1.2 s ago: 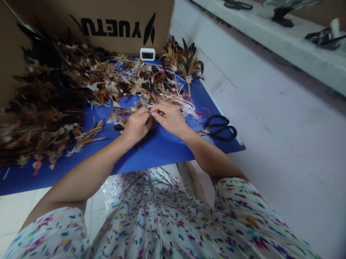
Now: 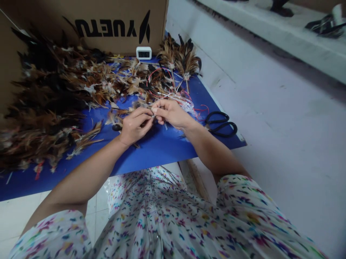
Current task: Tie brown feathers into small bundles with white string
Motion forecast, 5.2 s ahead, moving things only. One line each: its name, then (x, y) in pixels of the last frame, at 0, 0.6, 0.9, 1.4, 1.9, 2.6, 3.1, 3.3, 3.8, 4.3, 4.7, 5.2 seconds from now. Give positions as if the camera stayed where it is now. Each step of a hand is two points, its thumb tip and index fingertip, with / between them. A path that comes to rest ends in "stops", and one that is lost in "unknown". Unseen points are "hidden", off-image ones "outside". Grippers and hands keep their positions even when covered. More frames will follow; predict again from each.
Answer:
brown and black feather bundle: (154, 120) (155, 120) (155, 121) (155, 122) (149, 124) (149, 106) (146, 97) (147, 96) (149, 100) (148, 98) (148, 97) (149, 101)
left hand: (153, 118)/(152, 121) (154, 119)/(150, 121) (155, 119)/(149, 123) (156, 119)/(148, 116) (156, 115)/(147, 111) (154, 114)/(148, 112) (152, 113)/(149, 114) (153, 114)/(149, 114) (153, 113)/(147, 112) (153, 111)/(147, 111) (152, 111)/(146, 111) (156, 115)/(149, 114)
right hand: (148, 109)/(154, 111) (148, 110)/(154, 112) (148, 110)/(153, 113) (148, 106)/(153, 109) (148, 110)/(151, 111) (148, 112)/(151, 110) (149, 111)/(153, 108) (150, 111)/(154, 108) (150, 111)/(155, 108) (152, 108)/(157, 105) stops

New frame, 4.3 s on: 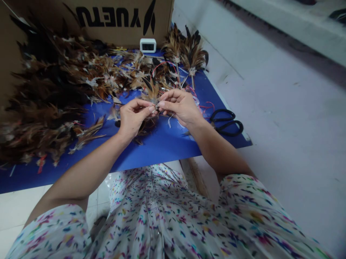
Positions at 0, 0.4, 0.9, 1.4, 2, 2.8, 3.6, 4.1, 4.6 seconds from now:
brown and black feather bundle: (152, 93) (152, 92) (154, 95) (154, 102) (159, 113) (159, 113) (160, 111) (161, 106) (159, 105)
left hand: (157, 107)/(150, 107) (156, 107)/(150, 107) (160, 111)/(152, 110) (162, 114)/(152, 110) (166, 123)/(154, 110) (165, 125)/(157, 110) (166, 123)/(157, 118) (164, 121)/(156, 117) (164, 118)/(155, 115)
right hand: (157, 103)/(161, 100) (158, 102)/(162, 99) (157, 103)/(161, 100) (156, 110)/(157, 109) (157, 125)/(157, 113) (157, 124)/(161, 111) (160, 124)/(160, 114) (161, 119)/(161, 117) (159, 114)/(161, 114)

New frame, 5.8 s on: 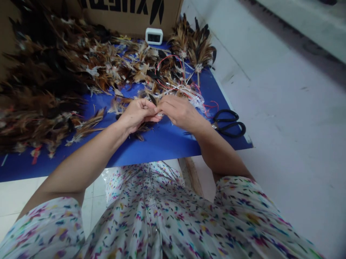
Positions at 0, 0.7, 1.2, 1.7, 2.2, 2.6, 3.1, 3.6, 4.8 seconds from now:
brown and black feather bundle: (155, 103) (154, 100) (155, 101) (155, 101) (155, 110) (155, 111) (154, 111) (154, 111) (153, 105)
left hand: (163, 111)/(155, 109) (163, 108)/(152, 105) (163, 110)/(152, 105) (159, 111)/(152, 105) (160, 108)/(150, 103) (162, 108)/(149, 102) (164, 106)/(148, 98) (162, 105)/(149, 96) (159, 103)/(145, 94)
right hand: (160, 112)/(156, 114) (158, 110)/(162, 111) (160, 110)/(162, 112) (159, 111)/(161, 113) (155, 105)/(161, 104) (154, 106)/(159, 105) (154, 106)/(158, 105) (155, 106)/(157, 106) (159, 99)/(162, 100)

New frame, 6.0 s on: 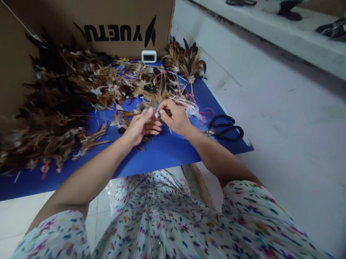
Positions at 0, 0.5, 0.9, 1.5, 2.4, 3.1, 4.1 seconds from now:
brown and black feather bundle: (157, 99) (151, 97) (143, 92) (136, 80) hidden hidden hidden
left hand: (155, 106)/(156, 118) (160, 115)/(154, 117) (152, 109)/(143, 111) (139, 100)/(131, 102) outside (137, 119)/(137, 115) (147, 124)/(145, 124)

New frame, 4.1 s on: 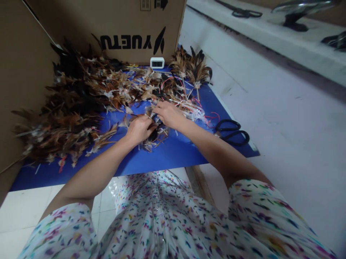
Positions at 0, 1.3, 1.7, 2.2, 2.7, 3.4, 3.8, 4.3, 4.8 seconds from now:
small brown feather with grey fluff: (151, 113) (145, 110) (90, 80) hidden hidden hidden hidden hidden hidden
left hand: (155, 126)/(153, 126) (150, 109)/(145, 116) (81, 84)/(89, 89) (136, 101)/(133, 102) (152, 115)/(149, 113) (141, 106)/(138, 105) (152, 113)/(147, 114) (147, 107)/(141, 113) (147, 114)/(147, 116)

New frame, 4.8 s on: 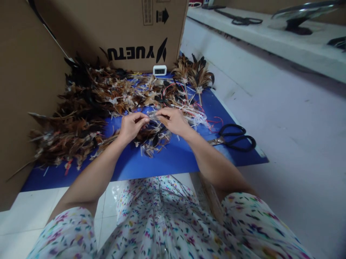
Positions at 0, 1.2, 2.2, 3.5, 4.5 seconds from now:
fluffy light brown feather tuft: (153, 115) (152, 111) (137, 101) (150, 106) (129, 96)
left hand: (149, 119)/(148, 120) (146, 115)/(145, 119) (143, 109)/(138, 113) (153, 117)/(148, 121) (135, 105)/(132, 110)
right hand: (156, 117)/(153, 119) (162, 109)/(159, 110) (160, 116)/(159, 118) (151, 116)/(151, 116) (150, 129)/(144, 128)

